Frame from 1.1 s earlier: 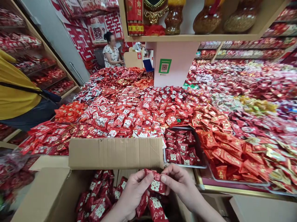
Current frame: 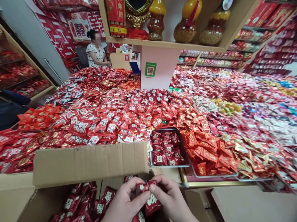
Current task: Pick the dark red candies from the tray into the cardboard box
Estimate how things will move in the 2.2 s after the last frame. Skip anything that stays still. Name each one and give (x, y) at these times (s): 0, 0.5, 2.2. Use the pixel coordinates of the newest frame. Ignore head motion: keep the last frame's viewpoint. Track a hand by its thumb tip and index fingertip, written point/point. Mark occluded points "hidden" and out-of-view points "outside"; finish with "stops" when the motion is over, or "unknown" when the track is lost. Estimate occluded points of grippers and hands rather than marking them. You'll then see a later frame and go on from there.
dark red candy packet: (148, 194) (155, 190) hidden
dark red candy packet: (139, 218) hidden (153, 189)
left hand: (150, 193)/(149, 190) (147, 198)/(148, 193) (140, 170)/(142, 173)
right hand: (151, 186)/(150, 186) (163, 180)/(161, 178) (159, 194)/(153, 185)

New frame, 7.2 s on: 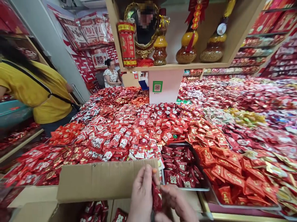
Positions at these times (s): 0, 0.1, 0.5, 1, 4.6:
dark red candy packet: (157, 197) (160, 190) (165, 191) (174, 199) hidden
left hand: (148, 165)/(156, 172) (149, 168)/(158, 169) (165, 184)/(162, 174) (170, 201)/(170, 184) unknown

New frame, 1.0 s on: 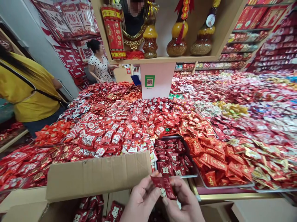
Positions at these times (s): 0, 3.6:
right hand: (166, 196)/(167, 187) (171, 190)/(169, 189)

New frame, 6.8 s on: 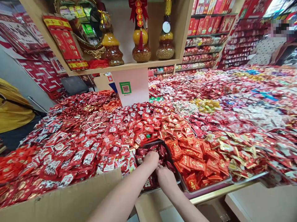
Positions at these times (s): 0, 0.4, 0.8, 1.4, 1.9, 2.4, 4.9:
dark red candy packet: hidden hidden hidden hidden outside outside (147, 164)
left hand: (163, 157)/(162, 155) (165, 163)/(164, 160) outside unknown
right hand: (161, 171)/(156, 171) (165, 171)/(159, 169) (160, 210)/(158, 212) (157, 218)/(155, 221) (158, 221)/outside outside (146, 166)/(147, 161)

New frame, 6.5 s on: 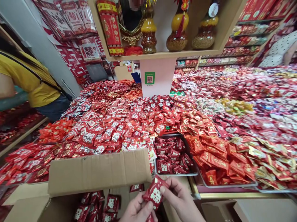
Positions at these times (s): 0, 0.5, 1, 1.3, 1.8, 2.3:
dark red candy packet: (156, 191) (165, 156) (163, 159) stops
dark red candy packet: (151, 218) (151, 215) (151, 213) (153, 200) (154, 195) (154, 192)
right hand: (162, 186)/(165, 191) (170, 155)/(172, 155) (170, 158)/(169, 155) (158, 200)/(157, 195) (163, 192)/(166, 201) (169, 200)/(166, 188)

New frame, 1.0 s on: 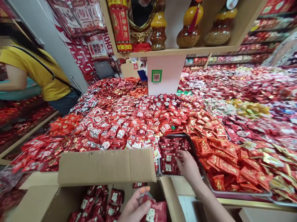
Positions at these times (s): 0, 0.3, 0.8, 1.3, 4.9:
dark red candy packet: (155, 212) (157, 198) (159, 194) (159, 191) (166, 165)
left hand: (150, 197)/(150, 187) (154, 193)/(152, 186) (156, 194)/(156, 188) (158, 193)/(152, 177) unknown
right hand: (175, 158)/(174, 154) (163, 199)/(162, 194) (167, 192)/(170, 201) (174, 201)/(171, 188) (172, 164)/(169, 167)

